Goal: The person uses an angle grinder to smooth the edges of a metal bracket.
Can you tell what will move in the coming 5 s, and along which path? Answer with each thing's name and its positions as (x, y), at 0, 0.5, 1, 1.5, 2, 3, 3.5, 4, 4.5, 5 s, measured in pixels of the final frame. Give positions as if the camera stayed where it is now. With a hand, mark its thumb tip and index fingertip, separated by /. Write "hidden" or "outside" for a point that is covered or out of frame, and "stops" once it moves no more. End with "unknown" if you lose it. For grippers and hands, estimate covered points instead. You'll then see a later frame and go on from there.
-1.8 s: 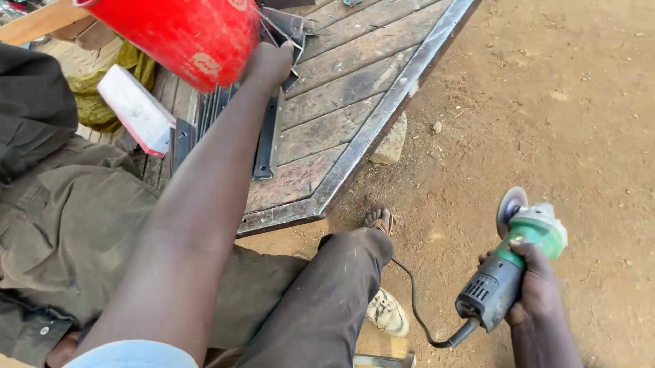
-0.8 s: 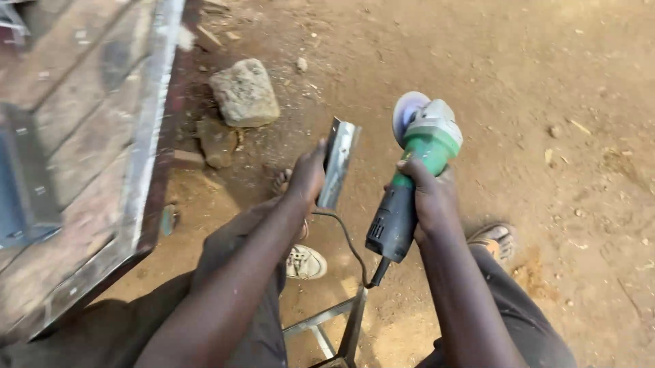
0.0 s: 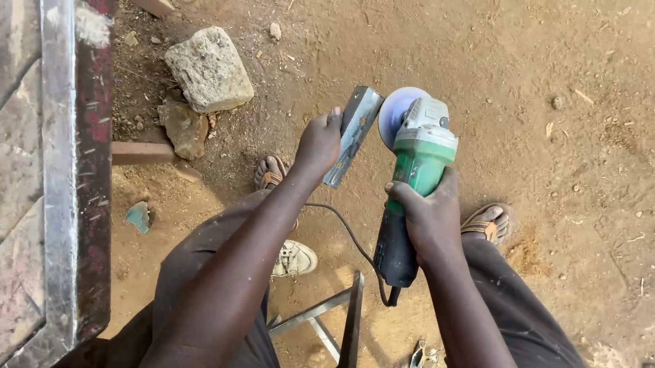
green angle grinder: (416, 182) (410, 175) (415, 178) (429, 177) (435, 176) (428, 176) (433, 179) (418, 186) (418, 190) (414, 193)
metal angle bracket with holes: (351, 135) (348, 142) (355, 155) (360, 140) (366, 123) (361, 121) (351, 108) (337, 118) (333, 112) (331, 114)
left hand: (333, 111)/(346, 135) (338, 117)/(343, 145) (354, 117)/(361, 145) (354, 113)/(365, 143) (354, 124)/(365, 125) (350, 117)/(363, 113) (342, 98)/(351, 107) (329, 88)/(330, 118) (320, 81)/(322, 113) (320, 84)/(325, 107)
right hand: (389, 180)/(420, 174) (387, 177)/(418, 167) (390, 187)/(424, 171) (409, 180)/(438, 169) (416, 175)/(445, 169) (411, 179)/(442, 168) (415, 177)/(437, 170) (404, 194)/(416, 172) (405, 198)/(412, 175) (401, 205)/(408, 180)

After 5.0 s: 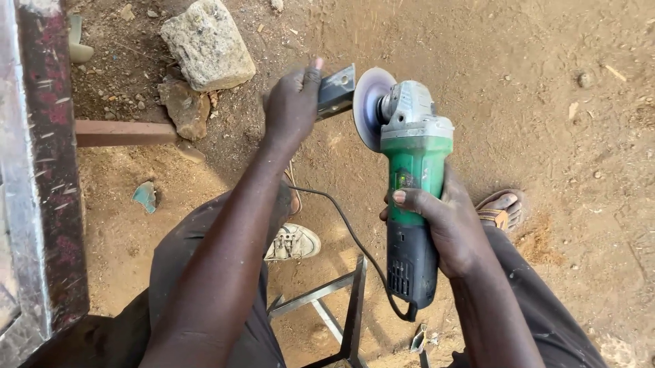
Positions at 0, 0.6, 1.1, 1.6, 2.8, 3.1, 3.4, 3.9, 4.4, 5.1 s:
green angle grinder: (414, 184) (417, 197) (415, 196) (416, 196) (378, 192) (383, 194) (399, 184) (397, 183) (390, 185) (396, 184)
metal angle bracket with holes: (330, 94) (326, 90) (334, 100) (334, 106) (287, 72) (286, 69) (294, 65) (296, 79) stops
left hand: (316, 60)/(323, 85) (313, 55)/(313, 89) (330, 68)/(322, 89) (336, 71)/(326, 91) (253, 42)/(281, 45) (247, 42)/(278, 42) (267, 39)/(267, 29) (266, 36)/(286, 45) (273, 41)/(295, 49) (258, 40)/(281, 42)
right hand: (398, 198)/(408, 169) (407, 205)/(403, 179) (397, 207)/(411, 178) (412, 199)/(398, 186) (359, 208)/(379, 178) (364, 206)/(386, 185) (376, 199)/(403, 175) (375, 196)/(401, 173) (368, 201)/(397, 172) (374, 198)/(401, 172)

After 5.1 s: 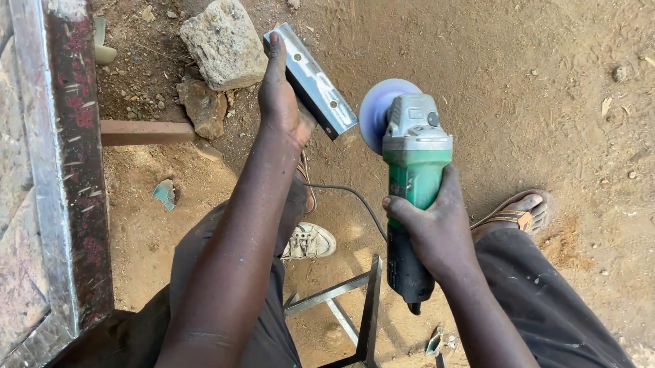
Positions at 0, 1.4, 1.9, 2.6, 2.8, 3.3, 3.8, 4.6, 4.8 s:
green angle grinder: (413, 186) (426, 171) (424, 173) (417, 179) (405, 182) (437, 175) (419, 186) (387, 198) (391, 197)
metal angle bracket with holes: (312, 81) (317, 88) (323, 83) (323, 81) (318, 75) (321, 64) (293, 83) (283, 85) (285, 85)
left hand: (273, 39)/(296, 39) (278, 49)/(309, 66) (305, 47)/(301, 42) (305, 47)/(311, 57) (297, 45)/(308, 51) (288, 43)/(301, 43) (242, 27)/(261, 33) (228, 33)/(271, 30) (220, 37)/(245, 47)
right hand: (390, 200)/(419, 173) (397, 199)/(432, 160) (398, 195)/(436, 176) (393, 201)/(430, 178) (384, 207)/(422, 186) (414, 186)/(443, 167) (405, 196)/(419, 176) (374, 223)/(384, 185) (376, 220)/(389, 182)

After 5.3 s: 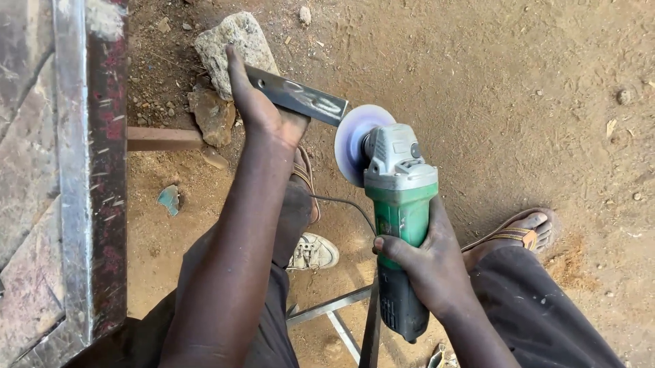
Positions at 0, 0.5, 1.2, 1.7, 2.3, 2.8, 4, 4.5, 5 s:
green angle grinder: (400, 217) (431, 201) (388, 220) (395, 223) (399, 219) (413, 202) (500, 189) (450, 194) (465, 185)
metal angle bracket with holes: (294, 95) (311, 88) (295, 97) (294, 98) (288, 96) (305, 106) (380, 114) (389, 129) (371, 106)
left hand: (228, 50)/(257, 54) (262, 56)/(277, 51) (259, 58)/(278, 60) (257, 59)/(275, 59) (243, 59)/(267, 59) (269, 71)/(291, 69) (384, 93)/(384, 98) (385, 107)/(372, 130) (347, 74)/(357, 101)
right hand: (379, 241)/(398, 198) (411, 221)/(431, 196) (372, 252)/(387, 214) (380, 251)/(389, 207) (380, 239)/(399, 198) (390, 222)/(428, 204) (481, 184)/(505, 182) (422, 201)/(467, 188) (443, 201)/(469, 172)

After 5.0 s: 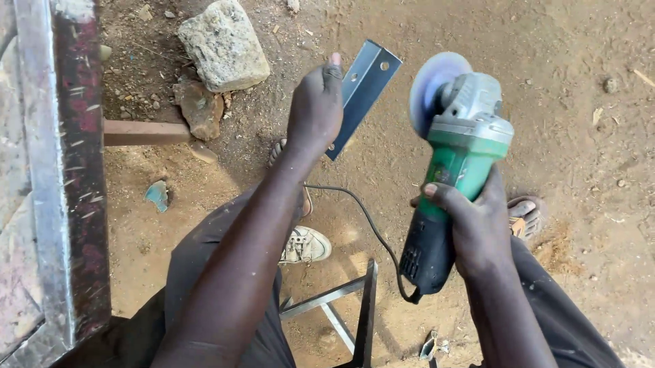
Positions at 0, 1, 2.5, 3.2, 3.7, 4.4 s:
green angle grinder: (453, 174) (433, 180) (461, 180) (467, 181) (420, 191) (429, 193)
metal angle bracket with holes: (358, 96) (356, 96) (366, 102) (350, 98) (355, 101) (346, 107)
left hand: (332, 63)/(344, 91) (329, 58)/(336, 93) (349, 64)/(344, 69) (333, 58)/(338, 59) (349, 61)/(341, 85) (348, 70)/(335, 87)
right hand: (432, 191)/(457, 161) (416, 203)/(432, 169) (439, 192)/(465, 169) (482, 190)/(440, 164) (438, 196)/(394, 182) (436, 195)/(408, 184)

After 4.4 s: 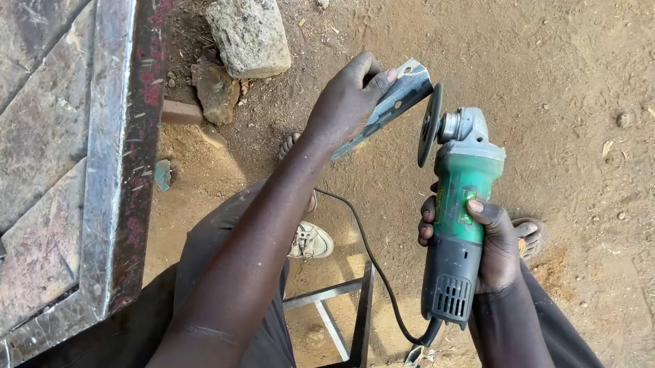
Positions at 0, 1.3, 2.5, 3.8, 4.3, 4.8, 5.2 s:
green angle grinder: (460, 204) (465, 191) (529, 191) (490, 194) (496, 195) (496, 202) (502, 198)
metal angle bracket with holes: (385, 109) (387, 120) (412, 144) (392, 149) (400, 139) (403, 131) (404, 117)
left hand: (393, 73)/(377, 88) (383, 88)/(386, 98) (437, 137)/(439, 121) (400, 142)/(385, 148) (400, 130)/(398, 132) (403, 123)/(407, 127) (399, 109)/(397, 120)
right hand: (469, 208)/(438, 193) (443, 202)/(469, 177) (512, 189)/(537, 180) (462, 208)/(502, 188) (470, 210)/(498, 180) (478, 212)/(496, 190) (482, 203)/(507, 185)

